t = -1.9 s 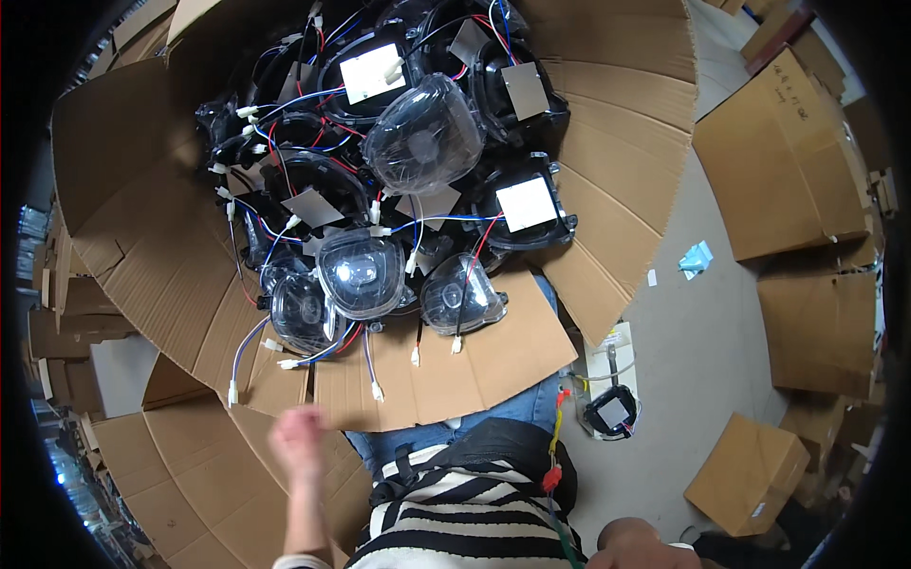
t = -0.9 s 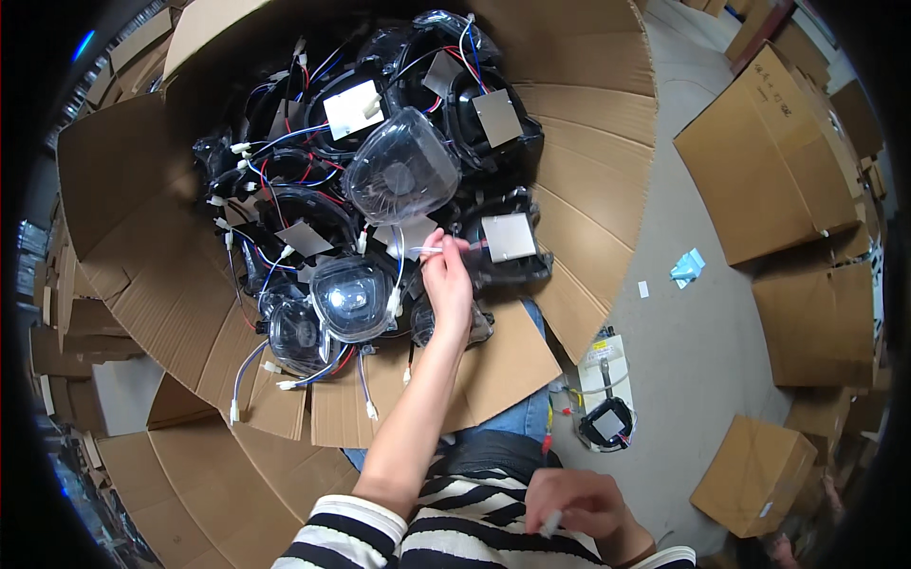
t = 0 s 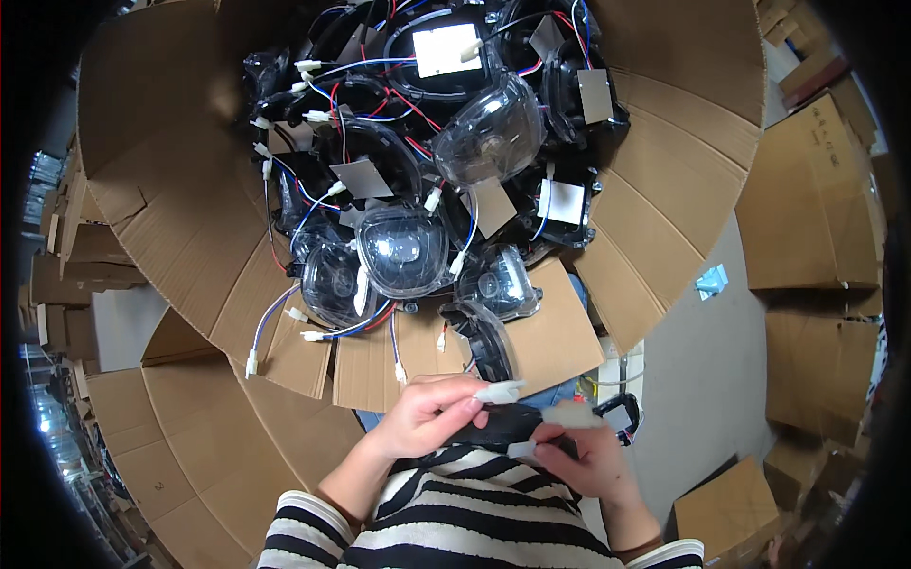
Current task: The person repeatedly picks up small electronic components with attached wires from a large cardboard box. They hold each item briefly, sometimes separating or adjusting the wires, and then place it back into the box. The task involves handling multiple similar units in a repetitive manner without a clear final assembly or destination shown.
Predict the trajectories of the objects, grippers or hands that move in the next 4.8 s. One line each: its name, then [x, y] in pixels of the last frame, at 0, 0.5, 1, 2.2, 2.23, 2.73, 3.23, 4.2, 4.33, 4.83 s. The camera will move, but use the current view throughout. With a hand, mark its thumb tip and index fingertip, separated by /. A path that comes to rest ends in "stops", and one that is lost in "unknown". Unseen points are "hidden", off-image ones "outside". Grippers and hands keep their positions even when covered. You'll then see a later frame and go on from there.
clear-lens headlight with wires: [480, 341] [448, 345] [453, 346] [441, 335] [441, 336] [442, 348] [439, 349] [235, 404] hidden hidden
white test plug with cable: [521, 450] [524, 450] [520, 439] [553, 448] [554, 452] [543, 477] [526, 472] [518, 465] [515, 464] [505, 462]
left hand: [474, 399]/[495, 396] [472, 420]/[493, 403] [469, 423]/[482, 409] [453, 418]/[471, 398] [450, 420]/[470, 401] [436, 450]/[458, 441] [430, 460]/[450, 450] [216, 408]/[216, 402] [240, 399]/[237, 393] [369, 332]/[366, 321]
right hand: [537, 451]/[536, 440] [537, 458]/[539, 453] [533, 446]/[537, 446] [561, 450]/[560, 445] [562, 453]/[561, 448] [552, 475]/[551, 469] [542, 477]/[542, 473] [533, 464]/[530, 461] [528, 465]/[525, 462] [516, 463]/[515, 460]

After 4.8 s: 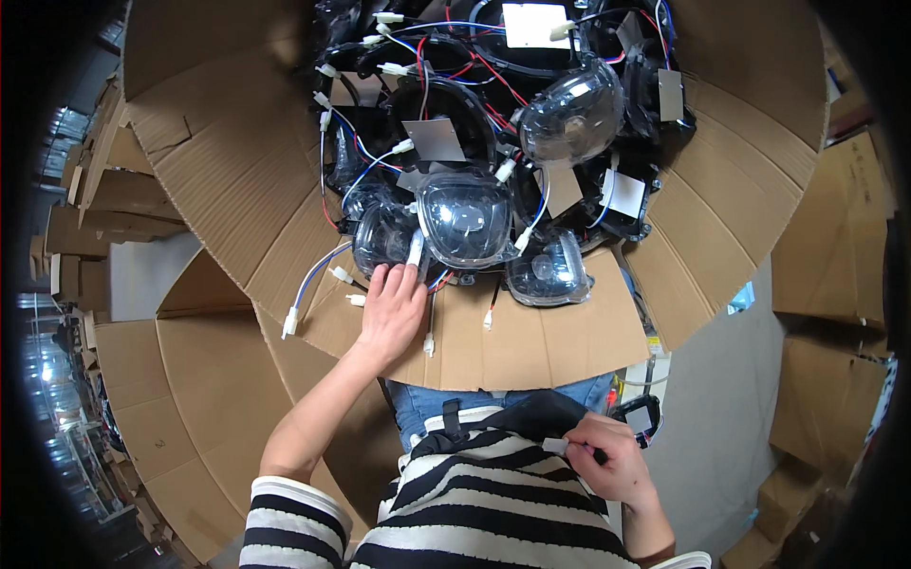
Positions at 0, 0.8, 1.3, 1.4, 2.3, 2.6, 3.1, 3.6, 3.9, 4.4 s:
clear-lens headlight with wires: [465, 219] [517, 300] [505, 277] [506, 276] [542, 278] [536, 276] [548, 276] [556, 275] [550, 273] [525, 273]
white test plug with cable: [555, 445] [563, 435] [573, 431] [576, 430] [595, 399] [598, 388] [636, 412] [622, 414] [616, 401] [653, 399]
left hand: [417, 299]/[416, 287] [481, 412]/[533, 385] [530, 378]/[523, 369] [550, 371]/[540, 360] [575, 385]/[561, 375] [575, 385]/[567, 373] [582, 384]/[594, 379] [573, 380]/[583, 376] [571, 384]/[578, 379] [583, 379]/[591, 373]
right hand: [566, 447]/[566, 444] [577, 440]/[577, 436] [586, 436]/[586, 431] [590, 434]/[591, 429] [607, 409]/[609, 408] [609, 399]/[610, 401] [646, 419]/[642, 420] [631, 421]/[625, 419] [628, 410]/[626, 408] [658, 403]/[650, 411]

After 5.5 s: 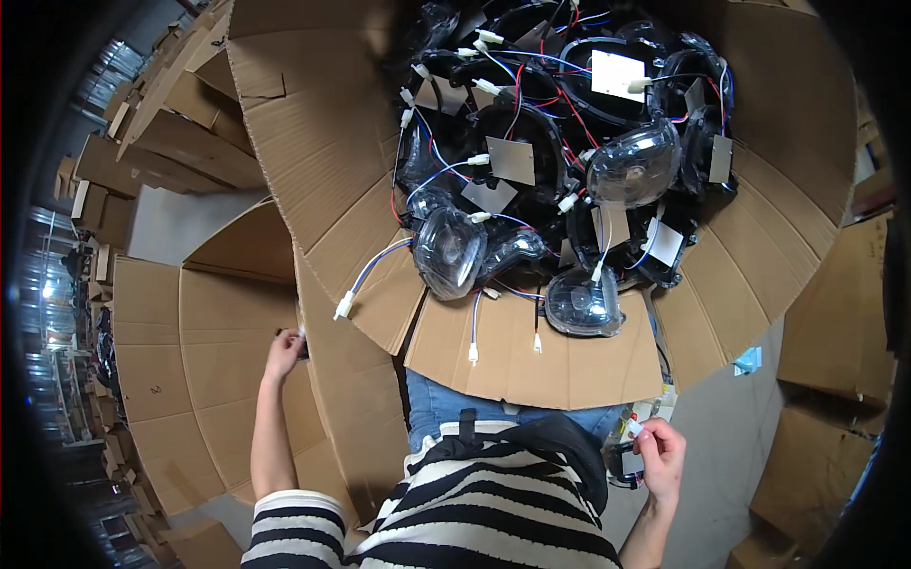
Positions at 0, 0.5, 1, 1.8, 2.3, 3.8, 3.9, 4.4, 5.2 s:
clear-lens headlight with wires: [450, 252] [454, 251] [501, 307] [560, 359] [560, 355] [569, 351] [566, 350] [627, 382] [513, 322]
white test plug with cable: [635, 428] [618, 428] [604, 431] [594, 458] [588, 448] [635, 469] [638, 461] [665, 455] [551, 446]
left hand: [296, 333]/[296, 331] [348, 298]/[342, 297] [464, 418]/[478, 421] [554, 448]/[565, 446] [559, 444]/[558, 443] [599, 428]/[605, 425] [595, 422]/[598, 426] [650, 328]/[678, 341] [390, 298]/[423, 313]
right hand: [641, 433]/[637, 439] [623, 435]/[622, 438] [613, 437]/[613, 439] [603, 463]/[605, 458] [598, 457]/[604, 456] [649, 475]/[655, 466] [652, 465]/[658, 458] [667, 464]/[674, 459] [565, 451]/[568, 445]

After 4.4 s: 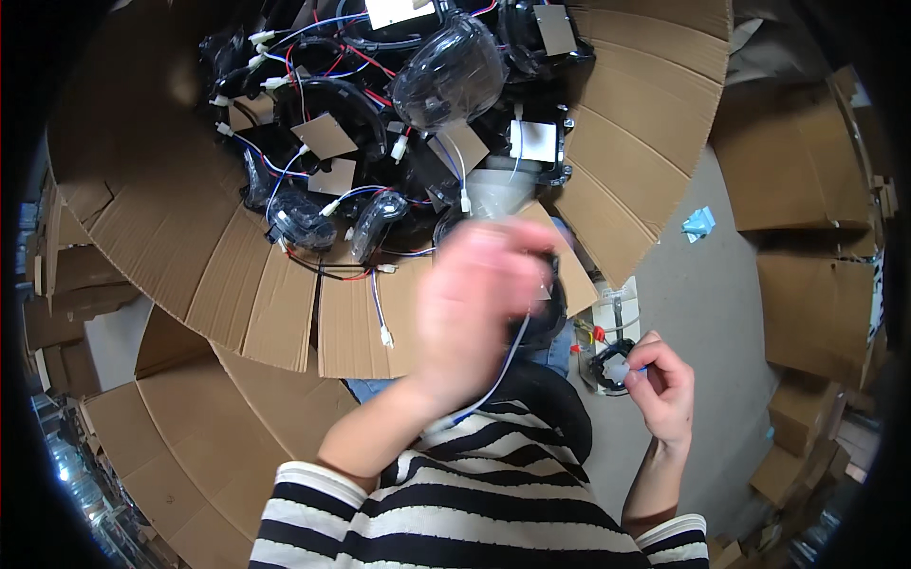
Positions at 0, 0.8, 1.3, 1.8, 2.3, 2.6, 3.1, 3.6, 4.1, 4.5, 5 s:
clear-lens headlight with wires: [538, 306] [385, 296] [400, 280] [404, 296] [406, 293] [382, 302] [262, 422] hidden hidden hidden hidden
clear-lens headlight with wires: [302, 219] [302, 219] [302, 219] [302, 219] [302, 219] [302, 219] [302, 219] [302, 219] [313, 225] [353, 275] [343, 256]
clear-lens headlight with wires: [377, 225] [377, 225] [377, 225] [377, 225] [377, 225] [377, 225] [377, 225] [377, 225] [380, 228] [433, 267] [436, 254]
white test plug with cable: [616, 370] [483, 405] [555, 408] [486, 408] [487, 404] [532, 380] [510, 390] [505, 387] [515, 388] [515, 382] [502, 385]
left hand: [481, 248]/[536, 246] [255, 329]/[291, 328] [482, 381]/[484, 399] [446, 399]/[454, 416] [459, 401]/[461, 411] [303, 426]/[321, 423] [197, 412]/[209, 413] [338, 332]/[334, 310] [371, 309]/[364, 311] [397, 367]/[396, 359] [392, 306]/[390, 282]
right hand: [623, 379]/[629, 372] [500, 405]/[500, 397] [563, 410]/[564, 403] [503, 412]/[504, 405] [502, 409]/[507, 404] [544, 386]/[546, 382] [525, 392]/[527, 387] [523, 389]/[525, 384] [530, 389]/[531, 385] [531, 385]/[533, 379] [519, 388]/[521, 381]

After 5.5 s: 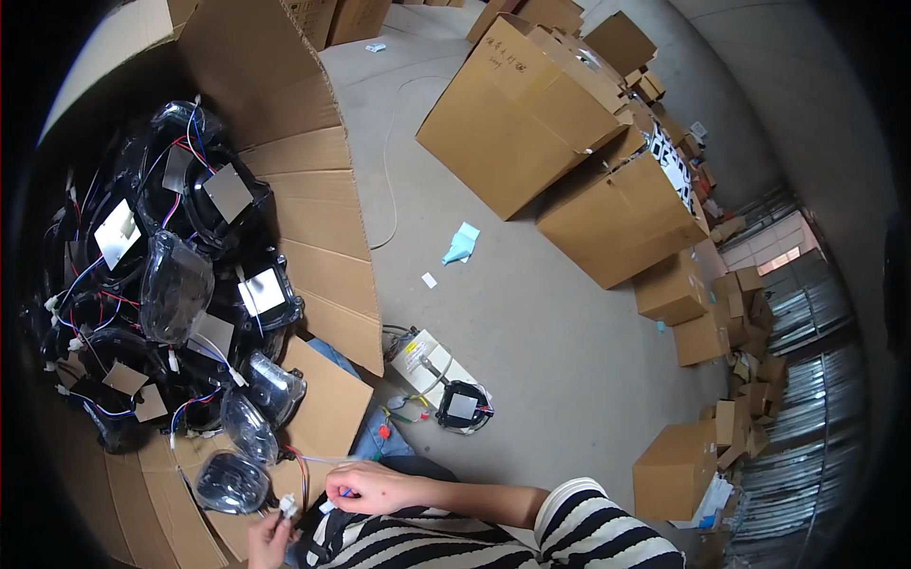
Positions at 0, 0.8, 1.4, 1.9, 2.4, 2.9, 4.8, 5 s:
clear-lens headlight with wires: [231, 482] [211, 501] [208, 502] [206, 501] [203, 497] [199, 490] hidden hidden
white test plug with cable: [327, 505] [332, 531] [336, 507] [338, 530] [338, 530] [328, 520] [384, 473] [376, 469]
left hand: [282, 522]/[289, 522] [311, 546]/[317, 544] [307, 538]/[310, 523] [310, 548]/[315, 541] [310, 549]/[309, 538] [301, 537]/[293, 524] [349, 467]/[347, 451] [339, 471]/[342, 460]
right hand: [337, 503]/[339, 498] [340, 524]/[338, 519] [346, 505]/[345, 501] [347, 523]/[342, 519] [345, 525]/[346, 522] [335, 516]/[340, 516] [397, 472]/[394, 469] [386, 466]/[385, 463]

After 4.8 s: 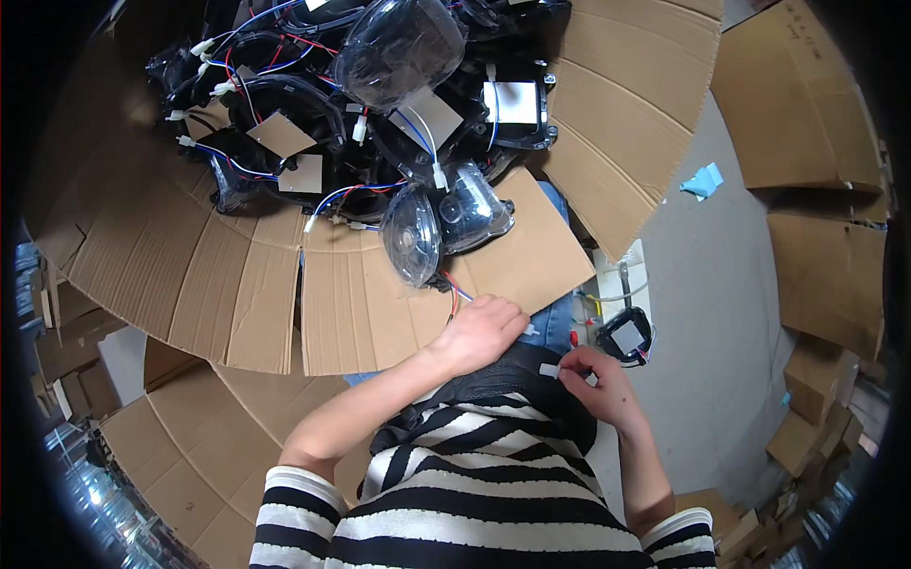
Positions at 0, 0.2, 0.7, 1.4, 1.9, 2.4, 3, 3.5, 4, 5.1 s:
clear-lens headlight with wires: [411, 235] [411, 235] [413, 242] [408, 246] [408, 241] [407, 265] [408, 261] [402, 250] [384, 256] hidden
white test plug with cable: [549, 370] [544, 361] [512, 353] [531, 346] [525, 364] [511, 399] [492, 415] [506, 388] [545, 371] [505, 377]
left hand: [511, 338]/[522, 320] [499, 337]/[510, 327] [482, 350]/[495, 351] [469, 342]/[482, 330] [421, 372]/[436, 359] [464, 410]/[477, 377] [475, 435]/[458, 414] [488, 412]/[467, 391] [438, 418]/[412, 401] [305, 287]/[280, 268]
right hand: [562, 378]/[562, 372] [558, 365]/[558, 361] [531, 354]/[533, 352] [547, 353]/[550, 350] [540, 367]/[543, 363] [530, 401]/[528, 396] [512, 414]/[515, 412] [523, 394]/[523, 390] [557, 379]/[554, 380] [526, 380]/[524, 383]

